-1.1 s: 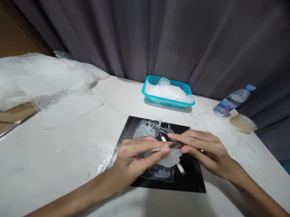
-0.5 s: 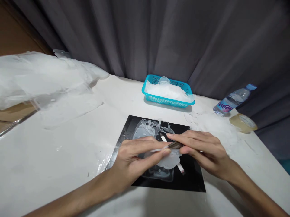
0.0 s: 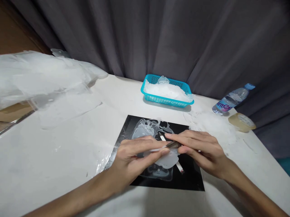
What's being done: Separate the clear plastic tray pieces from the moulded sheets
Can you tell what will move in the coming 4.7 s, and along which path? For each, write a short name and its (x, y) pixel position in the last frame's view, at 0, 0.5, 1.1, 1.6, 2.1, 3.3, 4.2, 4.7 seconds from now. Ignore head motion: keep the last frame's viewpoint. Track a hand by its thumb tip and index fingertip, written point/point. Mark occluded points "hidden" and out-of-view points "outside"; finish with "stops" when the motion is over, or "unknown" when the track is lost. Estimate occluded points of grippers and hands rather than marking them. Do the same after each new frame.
small dark metal cutting tool: (174, 145) (173, 145) (177, 140) (176, 143) (175, 143) (174, 144) (173, 144) (177, 126)
left hand: (166, 154)/(173, 150) (166, 152)/(174, 147) (166, 149)/(173, 146) (166, 149)/(173, 147) (166, 151)/(172, 148) (162, 154)/(171, 150) (163, 152)/(171, 148) (164, 149)/(170, 147)
right hand: (179, 151)/(167, 134) (178, 152)/(167, 136) (181, 147)/(169, 133) (181, 149)/(168, 134) (180, 149)/(167, 134) (180, 150)/(169, 135) (178, 150)/(168, 136) (180, 128)/(170, 123)

